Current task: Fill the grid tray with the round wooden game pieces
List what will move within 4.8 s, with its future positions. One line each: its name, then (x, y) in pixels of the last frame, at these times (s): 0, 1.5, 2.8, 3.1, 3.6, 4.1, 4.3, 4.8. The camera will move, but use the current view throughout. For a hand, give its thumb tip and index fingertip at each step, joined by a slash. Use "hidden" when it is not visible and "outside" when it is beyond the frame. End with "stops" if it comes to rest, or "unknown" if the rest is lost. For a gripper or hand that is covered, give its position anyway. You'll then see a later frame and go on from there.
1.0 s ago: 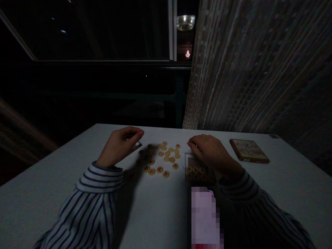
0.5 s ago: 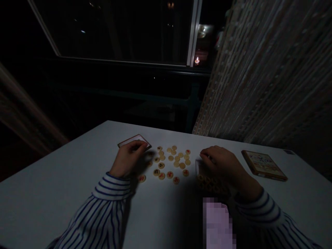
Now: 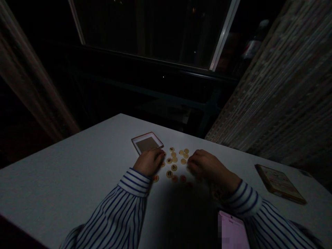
round wooden piece with black character: (170, 160) hidden (178, 160) (180, 161) (182, 161) (194, 161) (201, 162) (215, 160)
left hand: (164, 154)/(166, 154) (162, 154)/(166, 148) (178, 156)/(177, 153) (181, 157)/(180, 154) (184, 159)/(182, 156) (199, 160)/(196, 158) (207, 161)/(203, 159) (221, 159)/(217, 156)
right hand: (191, 164)/(190, 165) (169, 161)/(172, 161) (186, 162)/(185, 158) (202, 160)/(199, 160) (215, 163)/(212, 167) (224, 162)/(219, 166) (228, 163)/(222, 164) (234, 163)/(226, 161)

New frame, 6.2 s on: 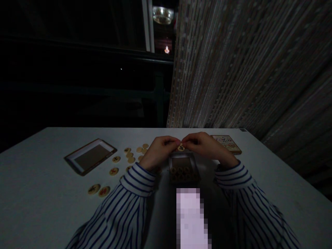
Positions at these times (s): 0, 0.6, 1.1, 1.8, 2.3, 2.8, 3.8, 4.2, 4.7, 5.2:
round wooden piece with black character: (181, 147) (184, 148) (184, 147) (186, 151) (185, 148) (185, 149) (186, 148) (187, 150) (190, 156) (192, 160)
left hand: (181, 142)/(182, 144) (184, 146)/(184, 144) (184, 146)/(184, 144) (186, 149)/(186, 147) (184, 148)/(184, 145) (185, 149)/(185, 146) (183, 148)/(183, 143) (180, 148)/(180, 144) (176, 154)/(178, 150) (173, 155)/(176, 151)
right hand: (185, 145)/(180, 146) (189, 146)/(185, 146) (188, 147)/(185, 146) (190, 149)/(183, 149) (190, 148)/(184, 146) (190, 147)/(184, 146) (185, 153)/(183, 146) (189, 154)/(184, 148) (194, 159)/(190, 157) (195, 163)/(192, 161)

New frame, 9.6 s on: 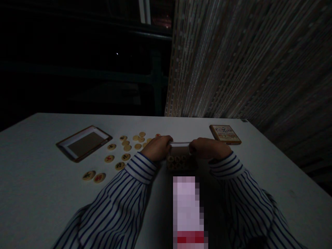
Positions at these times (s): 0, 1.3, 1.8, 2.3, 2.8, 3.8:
left hand: (170, 146)/(173, 142) (171, 138)/(171, 141) (169, 130)/(169, 134) (166, 128)/(163, 135) (128, 137)/(128, 136) (64, 170)/(73, 166)
right hand: (195, 153)/(192, 154) (190, 137)/(193, 140) (191, 134)/(190, 136) (189, 133)/(190, 136) (183, 136)/(179, 133) (151, 157)/(147, 153)

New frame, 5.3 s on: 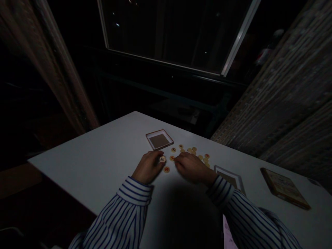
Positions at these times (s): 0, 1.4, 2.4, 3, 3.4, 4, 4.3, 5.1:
round wooden piece with black character: (162, 159) (194, 160) (228, 171) (230, 181) (234, 184) (236, 185) stops
left hand: (164, 161)/(164, 154) (195, 164)/(195, 155) (227, 175)/(229, 166) (229, 184)/(228, 175) (233, 187)/(233, 181) (231, 189)/(232, 180) (231, 187)/(231, 181) (234, 186)/(234, 182)
right hand: (177, 163)/(176, 165) (214, 165)/(206, 160) (241, 179)/(234, 174) (242, 189)/(235, 183) (243, 190)/(235, 180) (243, 189)/(237, 183) stops

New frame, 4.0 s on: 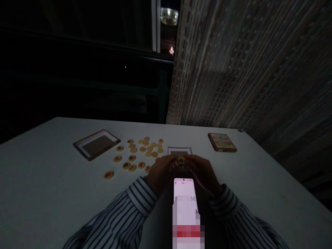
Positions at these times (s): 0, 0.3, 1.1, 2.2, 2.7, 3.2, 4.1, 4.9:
left hand: (177, 166)/(178, 157) (177, 165)/(177, 159) (178, 163)/(179, 158) (178, 164)/(180, 157) (177, 160)/(177, 157) (176, 159)/(174, 152) (179, 162)/(179, 158) (180, 161)/(182, 159)

